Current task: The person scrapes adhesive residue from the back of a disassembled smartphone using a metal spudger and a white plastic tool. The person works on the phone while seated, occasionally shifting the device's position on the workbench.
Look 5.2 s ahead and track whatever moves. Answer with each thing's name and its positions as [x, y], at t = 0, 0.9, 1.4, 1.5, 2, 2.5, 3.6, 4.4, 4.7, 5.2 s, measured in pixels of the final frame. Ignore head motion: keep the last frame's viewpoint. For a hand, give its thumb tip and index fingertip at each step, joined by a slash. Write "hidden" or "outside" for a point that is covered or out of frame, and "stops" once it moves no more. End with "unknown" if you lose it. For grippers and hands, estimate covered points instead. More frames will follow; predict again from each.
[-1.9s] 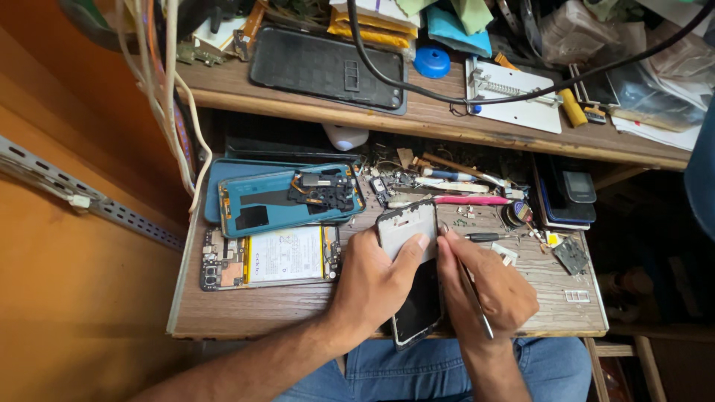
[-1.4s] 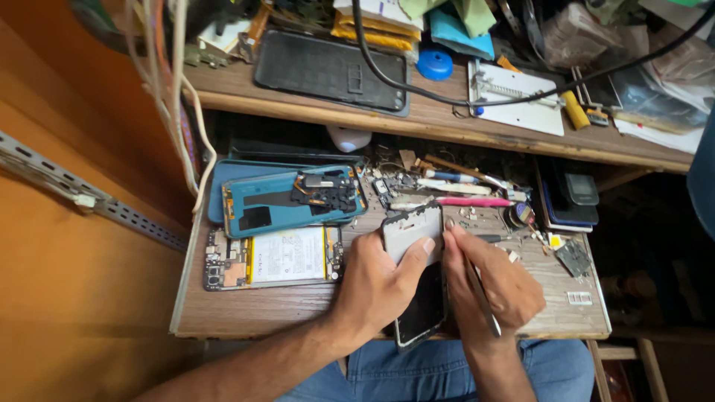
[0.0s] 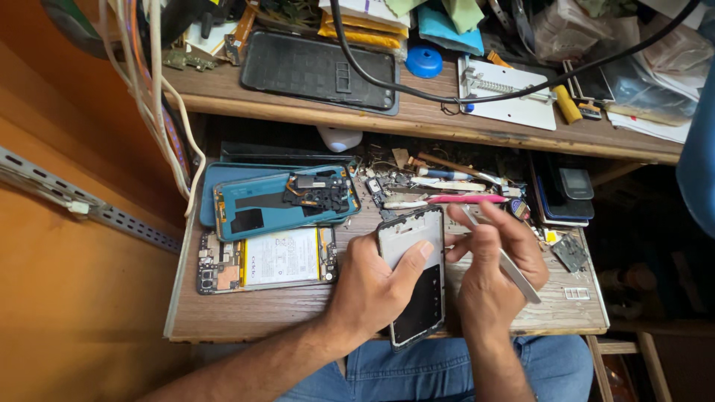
metal tweezers: [502, 257] [464, 222] [463, 220] [463, 222] [481, 233] [538, 272] [533, 289] [493, 275] [489, 276] [484, 277]
left hand: [422, 247]/[431, 243] [422, 240]/[423, 242] [420, 240]/[422, 245] [420, 242]/[421, 243] [422, 242]/[421, 243] [422, 243]/[438, 231] [417, 232]/[428, 216] [415, 233]/[426, 218] [414, 236]/[424, 225] [412, 238]/[421, 226]
right hand: [485, 224]/[481, 206] [437, 200]/[438, 189] [434, 204]/[439, 191] [434, 203]/[446, 195] [452, 201]/[446, 209] [513, 228]/[505, 237] [524, 257]/[516, 236] [462, 242]/[470, 229] [457, 241]/[464, 232] [454, 241]/[461, 230]

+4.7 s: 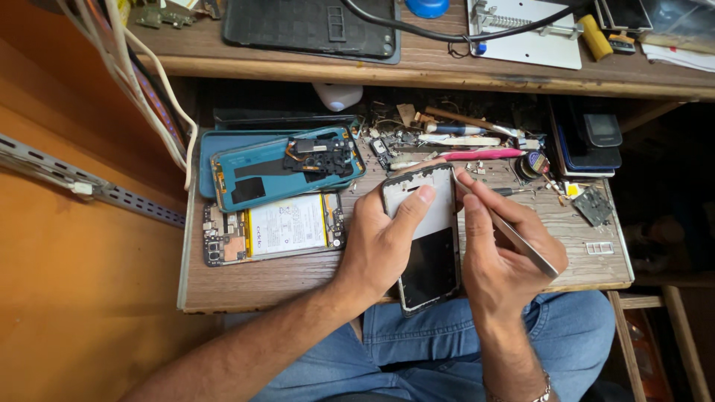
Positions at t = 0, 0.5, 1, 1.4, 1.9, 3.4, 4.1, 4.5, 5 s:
silver and black phone frame: [423, 238] [422, 238] [423, 239] [426, 240] [428, 242] [427, 251] stops
metal tweezers: [506, 229] [501, 230] [506, 216] [508, 213] [543, 210] [475, 197] [498, 197] [498, 194] [514, 189]
left hand: [425, 192]/[435, 180] [423, 194]/[432, 182] [428, 199]/[432, 186] [430, 200]/[437, 180] [434, 199]/[446, 180] [434, 200]/[434, 207] [438, 203]/[440, 199] [438, 203]/[441, 199] [438, 202]/[447, 196]
right hand: [471, 195]/[478, 184] [468, 194]/[476, 183] [466, 187]/[473, 180] [469, 193]/[476, 181] [531, 192]/[510, 181] [457, 182]/[461, 170] [468, 190]/[479, 178] [473, 187]/[476, 185] [487, 189]/[481, 190]

